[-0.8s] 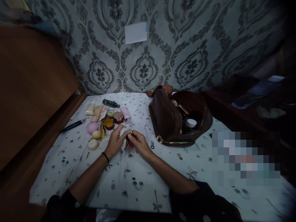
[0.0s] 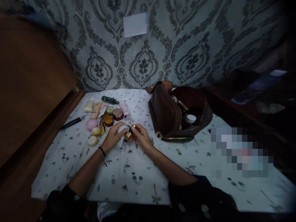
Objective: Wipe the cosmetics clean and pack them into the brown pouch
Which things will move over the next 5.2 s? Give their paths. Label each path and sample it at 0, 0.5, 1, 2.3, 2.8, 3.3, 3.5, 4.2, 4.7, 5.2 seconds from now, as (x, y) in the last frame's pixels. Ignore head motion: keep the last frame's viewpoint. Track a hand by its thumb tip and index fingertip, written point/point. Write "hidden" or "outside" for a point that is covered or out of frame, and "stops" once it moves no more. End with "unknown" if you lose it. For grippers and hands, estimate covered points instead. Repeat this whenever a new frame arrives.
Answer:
small gold and black bottle: (129, 134) (134, 131) (131, 134) (133, 133) (131, 134) stops
left hand: (128, 128)/(128, 130) (130, 130)/(128, 132) (130, 130)/(129, 131) (135, 135)/(133, 136) (131, 129)/(130, 129) (131, 134)/(131, 133) (130, 136)/(130, 133) (130, 135)/(132, 134) (129, 133)/(128, 131) (125, 135)/(127, 136)
right hand: (131, 126)/(131, 129) (137, 122)/(138, 126) (133, 124)/(130, 123) (134, 123)/(134, 125) (134, 124)/(129, 123) (135, 124)/(130, 123) (134, 124)/(131, 124) (134, 124)/(134, 126) (133, 125)/(131, 125) (133, 125)/(134, 126)

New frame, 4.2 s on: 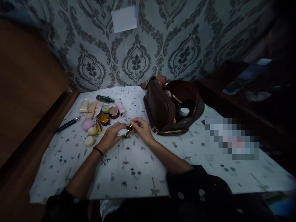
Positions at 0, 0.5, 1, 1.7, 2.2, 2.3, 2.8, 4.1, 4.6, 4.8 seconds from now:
small gold and black bottle: (129, 131) (127, 130) (127, 131) (127, 128) (126, 127) (128, 127) (127, 126) (191, 77) (147, 100) (152, 113)
white wipe: (122, 132) (120, 130) (119, 133) (121, 133) (120, 132) (122, 133) (122, 132) (120, 133) (148, 121) (145, 123)
left hand: (127, 133)/(129, 131) (126, 130)/(125, 129) (122, 133)/(123, 133) (123, 132)/(126, 132) (123, 131)/(126, 130) (124, 132)/(127, 130) (123, 132)/(126, 130) (128, 126)/(123, 125) (158, 102)/(152, 96) (158, 121)/(157, 117)
right hand: (129, 121)/(130, 123) (128, 122)/(127, 122) (128, 122)/(130, 123) (127, 123)/(130, 126) (127, 125)/(127, 123) (126, 125)/(129, 125) (129, 120)/(133, 125) (198, 71)/(200, 70) (164, 100)/(163, 100) (156, 118)/(153, 104)

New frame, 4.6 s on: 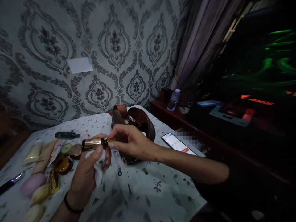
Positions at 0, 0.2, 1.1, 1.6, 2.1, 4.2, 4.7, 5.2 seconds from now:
small gold and black bottle: (94, 144) (105, 153) hidden hidden hidden hidden hidden hidden
white wipe: (99, 168) (101, 166) (95, 172) (102, 175) (102, 175) (88, 186) (86, 185) (85, 185)
left hand: (104, 144)/(105, 134) (114, 160)/(114, 154) (106, 165)/(104, 165) (111, 169)/(109, 170) (112, 170)/(110, 171) (91, 183)/(91, 182) unknown
right hand: (105, 144)/(110, 140) (104, 163)/(102, 146) (135, 123)/(134, 121) (137, 127)/(135, 125) (136, 120)/(134, 121) (132, 128)/(133, 127) unknown

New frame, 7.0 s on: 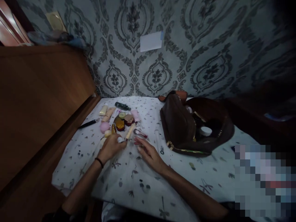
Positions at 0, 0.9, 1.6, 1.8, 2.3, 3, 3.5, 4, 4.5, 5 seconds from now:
white wipe: hidden (127, 146) (128, 142) (122, 139) (132, 146) (126, 141) (131, 145) (124, 137) (140, 149) (123, 138)
slim beige cosmetic tube: hidden (138, 150) (138, 148) (135, 146) (139, 149) (137, 148) (139, 148) (137, 146) (136, 144) (138, 147)
right hand: (138, 147)/(133, 137) (142, 154)/(143, 151) (142, 153)/(144, 153) (142, 152)/(144, 153) (143, 152)/(144, 153) (141, 154)/(142, 150) (143, 152)/(143, 152) (145, 151)/(143, 151) stops

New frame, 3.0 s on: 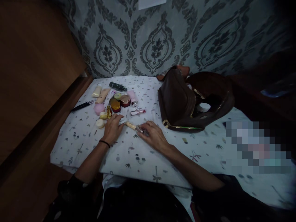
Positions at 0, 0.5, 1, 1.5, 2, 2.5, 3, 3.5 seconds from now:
white wipe: (122, 121) (128, 124) (120, 117) (137, 128) (120, 118) (135, 128) (122, 120) (125, 120)
slim beige cosmetic tube: (134, 127) (135, 127) (133, 125) (133, 123) (134, 126) (141, 128) (135, 125) (137, 125)
left hand: (122, 123)/(125, 119) (127, 125)/(130, 120) (119, 119)/(122, 114) (134, 130)/(139, 125) (120, 119)/(122, 114) (131, 129)/(137, 124) (120, 122)/(124, 116) (123, 123)/(127, 116)
right hand: (138, 132)/(139, 129) (140, 130)/(139, 130) (141, 129)/(140, 129) (142, 130)/(139, 127) (143, 130)/(139, 129) (143, 129)/(140, 128) (142, 131)/(140, 128) (143, 129)/(141, 129)

